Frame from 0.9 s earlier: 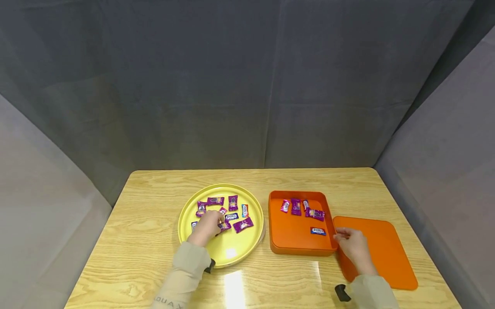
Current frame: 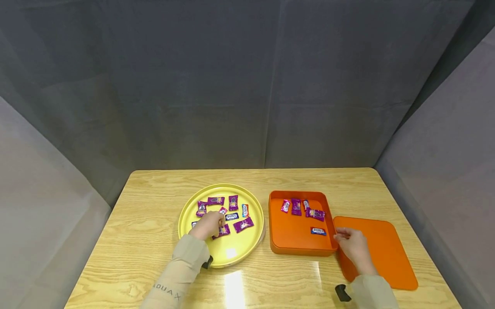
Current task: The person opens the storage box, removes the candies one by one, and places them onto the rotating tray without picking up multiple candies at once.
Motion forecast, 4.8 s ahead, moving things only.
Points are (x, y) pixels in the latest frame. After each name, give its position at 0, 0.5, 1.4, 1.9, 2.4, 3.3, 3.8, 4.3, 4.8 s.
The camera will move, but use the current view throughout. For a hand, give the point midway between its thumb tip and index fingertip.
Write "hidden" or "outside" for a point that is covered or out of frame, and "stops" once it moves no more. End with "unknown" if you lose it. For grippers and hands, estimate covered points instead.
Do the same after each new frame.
small blue wrapped candy: (318, 231) (318, 231) (318, 231) (318, 231) (318, 231) (319, 231) (319, 232) (315, 240) (314, 239)
left hand: (227, 228) (228, 229) (271, 196) (295, 198) (315, 208) (325, 231) (324, 233) (321, 235) (320, 234)

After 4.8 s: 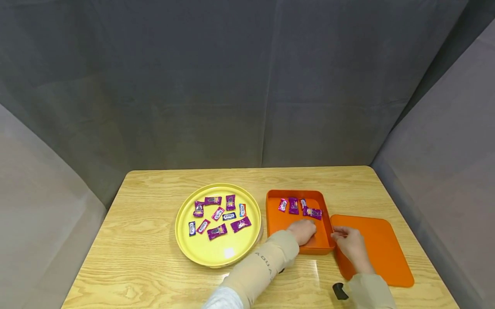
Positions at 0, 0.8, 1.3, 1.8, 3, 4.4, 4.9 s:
small blue wrapped candy: (311, 237) (309, 235) (305, 226) (294, 210) (252, 217) (239, 236) (240, 236)
left hand: (317, 233) (313, 232) (310, 226) (300, 210) (262, 215) (241, 231) (246, 232)

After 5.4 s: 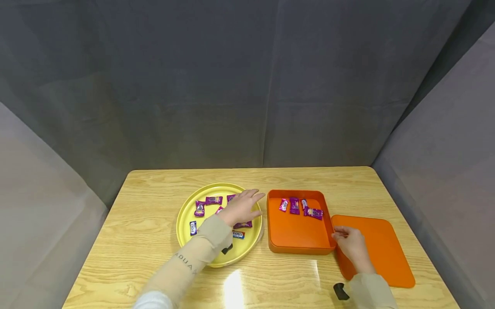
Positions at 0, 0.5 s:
left hand: (270, 202) (288, 195)

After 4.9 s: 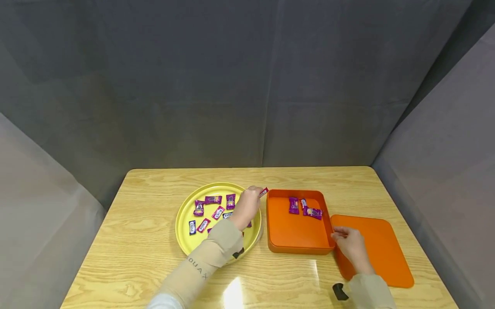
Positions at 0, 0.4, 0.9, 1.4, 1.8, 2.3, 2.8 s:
small red wrapped candy: (263, 192) (234, 194) (211, 204) (209, 210) (209, 210) (210, 210) hidden
left hand: (268, 193) (239, 194) (219, 203) (213, 211) (214, 209) (214, 207) (232, 185)

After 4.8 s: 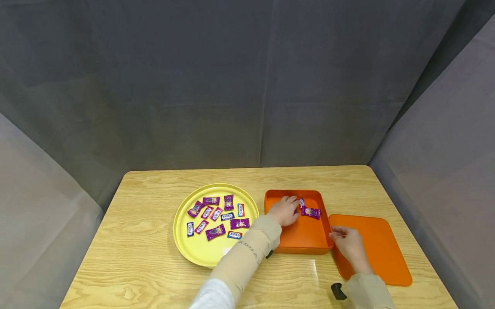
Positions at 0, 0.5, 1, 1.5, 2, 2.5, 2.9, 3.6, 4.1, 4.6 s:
purple wrapped candy: (292, 204) (292, 202) (291, 202) (292, 205) (293, 207) (294, 210) (292, 204) (271, 204) (244, 212) (230, 241)
left hand: (305, 206) (305, 213) (302, 215) (297, 212) (295, 212) (298, 208) (296, 204) (277, 204) (252, 214) (241, 240)

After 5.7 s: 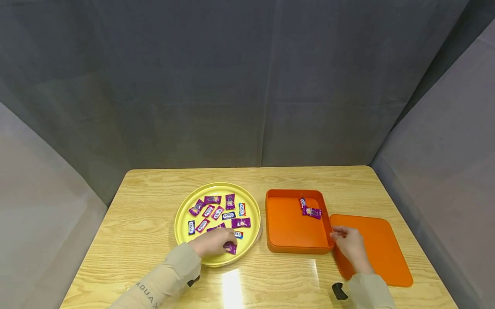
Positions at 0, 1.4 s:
left hand: (239, 244) (289, 194)

